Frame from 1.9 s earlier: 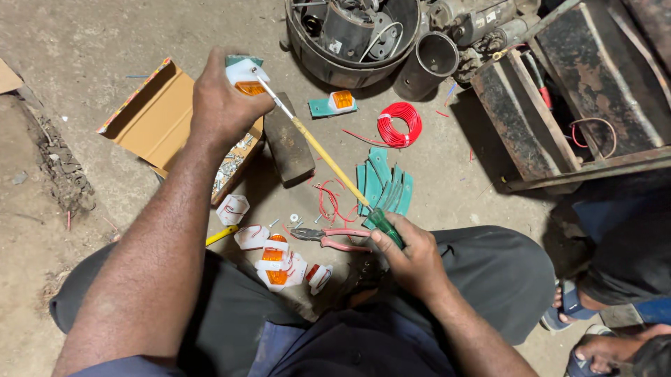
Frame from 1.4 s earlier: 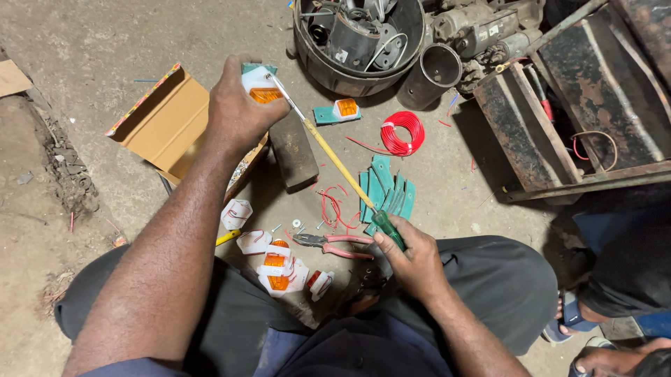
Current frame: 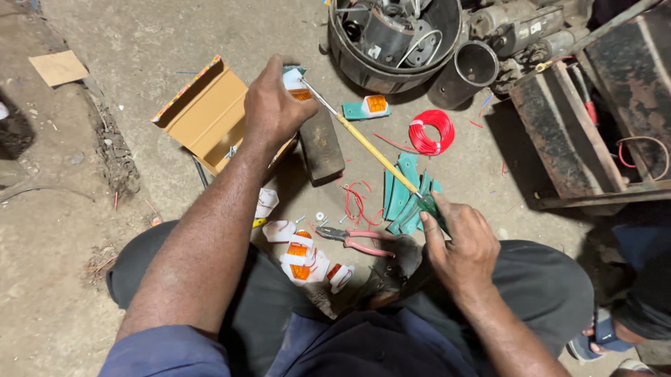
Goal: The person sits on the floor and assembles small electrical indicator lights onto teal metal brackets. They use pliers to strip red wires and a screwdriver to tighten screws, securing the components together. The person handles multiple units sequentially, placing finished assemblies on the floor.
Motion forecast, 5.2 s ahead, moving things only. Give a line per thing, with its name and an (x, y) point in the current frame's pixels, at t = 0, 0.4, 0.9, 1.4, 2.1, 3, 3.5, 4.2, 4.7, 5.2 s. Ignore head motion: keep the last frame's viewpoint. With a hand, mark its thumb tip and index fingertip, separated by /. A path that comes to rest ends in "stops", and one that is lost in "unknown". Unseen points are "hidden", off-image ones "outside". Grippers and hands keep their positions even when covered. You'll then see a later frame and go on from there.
long yellow screwdriver with green handle: (377, 156) (381, 163) (373, 162) (358, 158) (371, 135) (368, 147) (370, 146) (369, 168) (364, 163) (358, 158)
amber indicator light on teal bracket: (297, 85) (297, 88) (291, 85) (280, 84) (280, 85) (285, 90) (288, 96) (291, 101) (289, 99) (285, 97)
left hand: (313, 103)/(293, 63) (311, 106)/(310, 86) (307, 105)/(304, 85) (293, 103)/(290, 84) (290, 101)/(257, 32) (294, 107)/(274, 55) (297, 111)/(277, 63) (304, 109)/(289, 64) (299, 112)/(286, 65) (292, 112)/(280, 64)
right hand: (423, 214)/(436, 195) (419, 216)/(435, 196) (415, 219)/(418, 208) (403, 193)/(397, 212) (423, 186)/(436, 175) (422, 184)/(428, 182) (419, 199)/(430, 191) (412, 186)/(399, 217) (403, 193)/(403, 216) (402, 193)/(403, 209)

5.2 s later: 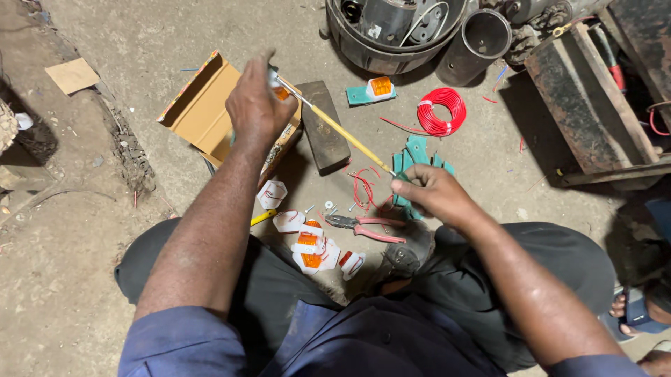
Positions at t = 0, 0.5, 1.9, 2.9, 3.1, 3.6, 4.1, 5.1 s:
long yellow screwdriver with green handle: (354, 143) (353, 139) (357, 147) (364, 162) (358, 160) (396, 199) (398, 207) (384, 196)
amber indicator light on teal bracket: (278, 86) (275, 87) (281, 96) (284, 96) (282, 111) (294, 168) (303, 165) (302, 157)
left hand: (287, 101)/(269, 52) (286, 101)/(264, 53) (284, 109)/(276, 53) (291, 124)/(280, 61) (288, 134)/(268, 84) (303, 192)/(287, 158) (320, 190)/(294, 157) (308, 175)/(293, 151)
right hand: (401, 177)/(404, 193) (401, 172)/(409, 176) (397, 181)/(396, 180) (405, 187)/(392, 192) (396, 199)/(398, 181) (455, 230)/(461, 207) (453, 245)/(457, 218) (439, 231)/(434, 221)

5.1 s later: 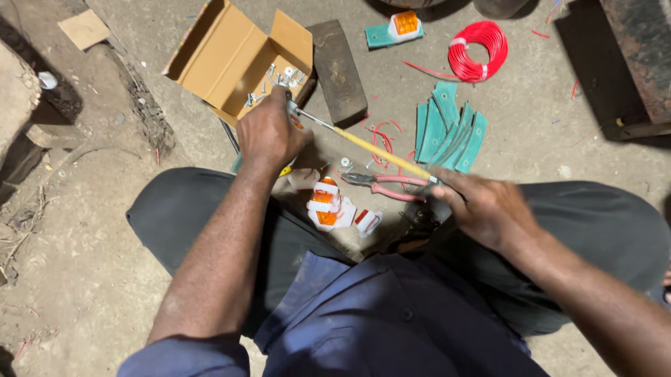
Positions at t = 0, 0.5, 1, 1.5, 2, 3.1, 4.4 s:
long yellow screwdriver with green handle: (383, 154) (373, 152) (370, 143) (372, 150) (374, 148) (379, 140) (359, 156)
amber indicator light on teal bracket: (294, 112) (279, 112) (274, 101) (280, 100) (279, 96) (280, 100) (264, 110)
left hand: (301, 132)/(284, 106) (289, 130)/(263, 102) (288, 118)/(259, 90) (292, 118)/(265, 88) (295, 111)/(264, 79) (294, 112)/(265, 78) (301, 112)/(251, 94)
right hand: (440, 192)/(437, 181) (427, 193)/(429, 178) (424, 185)/(424, 177) (432, 176)/(431, 172) (436, 185)/(431, 194) (430, 186)/(433, 193) (421, 198)/(410, 197)

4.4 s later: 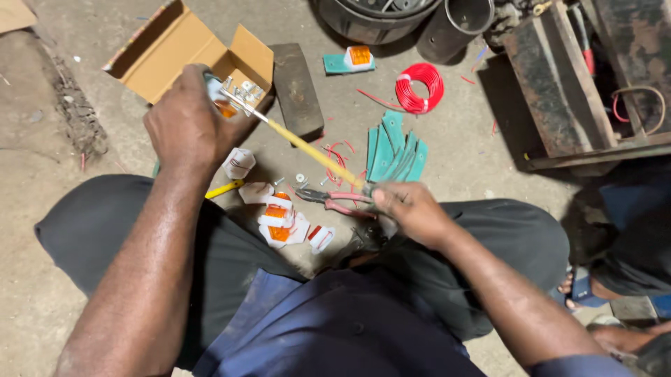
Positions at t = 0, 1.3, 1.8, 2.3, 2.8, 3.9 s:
long yellow screwdriver with green handle: (318, 155) (322, 152) (315, 147) (313, 146) (319, 157) (337, 137)
amber indicator light on teal bracket: (220, 98) (214, 81) (210, 88) (209, 90) (214, 93) (218, 88)
left hand: (260, 105)/(207, 79) (245, 93)/(204, 53) (232, 96)/(196, 53) (238, 100)/(199, 61) (233, 116)/(197, 79) (257, 103)/(222, 62)
right hand: (377, 197)/(366, 198) (383, 195)/(365, 184) (383, 186)/(366, 174) (375, 189)/(359, 170) (370, 205)/(365, 182) (388, 187)/(384, 160)

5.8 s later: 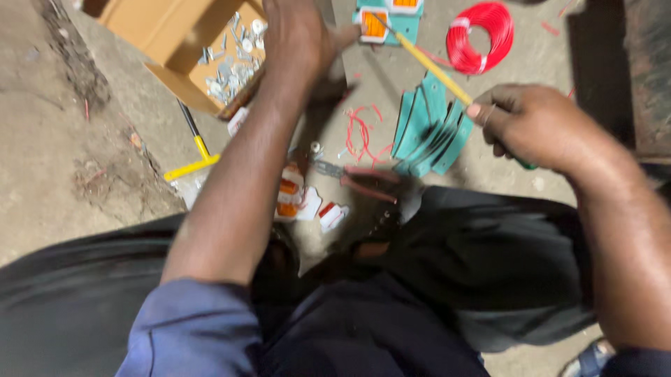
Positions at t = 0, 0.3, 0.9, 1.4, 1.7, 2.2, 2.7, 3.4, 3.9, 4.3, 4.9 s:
long yellow screwdriver with green handle: (453, 87) (461, 123) (441, 164) (434, 166) (429, 166) (428, 163) (366, 209) (360, 218) (360, 218) (356, 206) (360, 188)
white hexagonal indicator light with red wire: (290, 181) (290, 181) (289, 194) (288, 188) (303, 160) (309, 150) (313, 133) (344, 137) (338, 131) (314, 157) (309, 154)
right hand: (471, 110)/(479, 123) (473, 146)/(486, 149) (446, 192)/(450, 184) (437, 199)/(443, 199) (428, 198)/(435, 197) (426, 194)/(433, 198) (391, 232)/(387, 219) (349, 167)/(353, 171) (348, 162)/(351, 164) (352, 206)/(359, 195) (365, 196)/(373, 182)

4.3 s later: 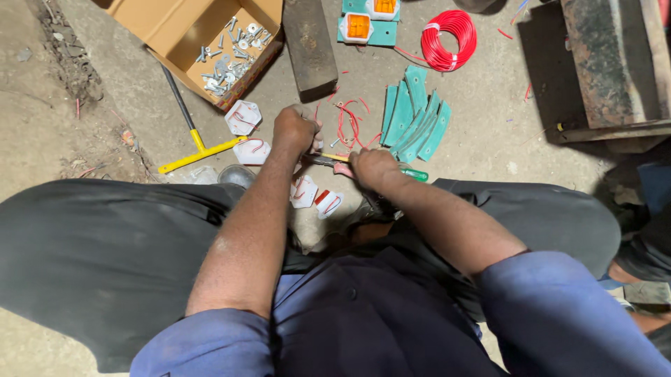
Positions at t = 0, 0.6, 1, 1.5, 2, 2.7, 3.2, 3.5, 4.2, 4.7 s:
long yellow screwdriver with green handle: (362, 163) (365, 147) (373, 154) stops
white hexagonal indicator light with red wire: (315, 136) (296, 135) (301, 135) (311, 138) (324, 141) (354, 132) (358, 124) (353, 112) (326, 66) hidden
pink-handled pliers: (342, 168) (342, 168) (347, 163) (339, 130) (382, 72) (383, 56) (390, 52) (396, 46) (371, 95) (331, 117)
left hand: (320, 122)/(317, 121) (304, 116)/(302, 114) (307, 115)/(304, 114) (299, 120)/(285, 120) (329, 114)/(327, 111) (365, 111)/(358, 105) (361, 93)/(355, 91) (355, 86)/(354, 84) (327, 59)/(337, 58) (300, 62)/(306, 65)
right hand: (357, 168)/(362, 160) (369, 157)/(375, 145) (340, 189)/(349, 174) (349, 152)/(345, 159) (374, 113)/(365, 106) (371, 92)/(373, 96) (373, 81)/(376, 89) (373, 86)/(381, 85) (366, 136)/(360, 117) (622, 41)/outside

